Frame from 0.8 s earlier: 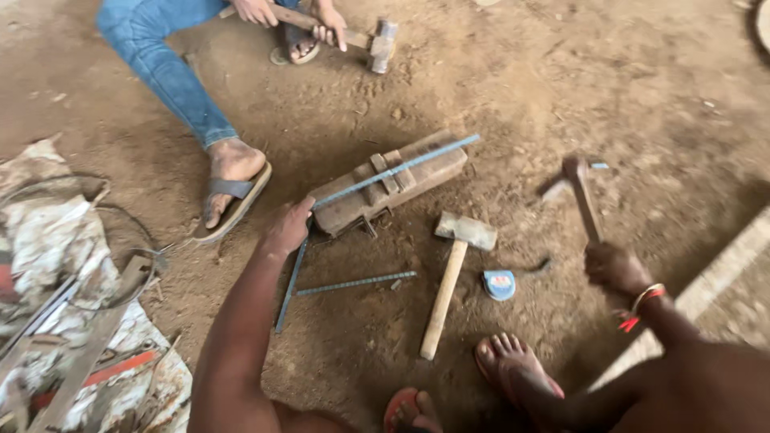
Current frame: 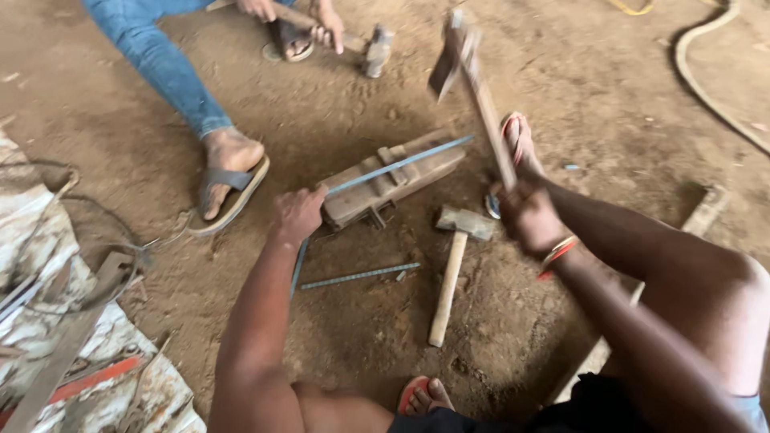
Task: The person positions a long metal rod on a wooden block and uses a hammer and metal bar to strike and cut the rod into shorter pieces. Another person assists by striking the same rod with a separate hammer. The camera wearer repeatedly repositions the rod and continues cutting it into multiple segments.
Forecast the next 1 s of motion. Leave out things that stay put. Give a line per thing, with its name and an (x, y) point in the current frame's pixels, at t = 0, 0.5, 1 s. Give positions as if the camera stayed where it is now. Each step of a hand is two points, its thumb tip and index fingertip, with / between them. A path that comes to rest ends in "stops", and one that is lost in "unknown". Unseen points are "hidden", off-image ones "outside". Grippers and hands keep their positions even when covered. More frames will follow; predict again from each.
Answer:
long-handled metal chisel: (479, 102) (427, 178) (426, 173)
right hand: (508, 192)/(494, 193) (451, 242)/(458, 256) (441, 233)/(446, 248)

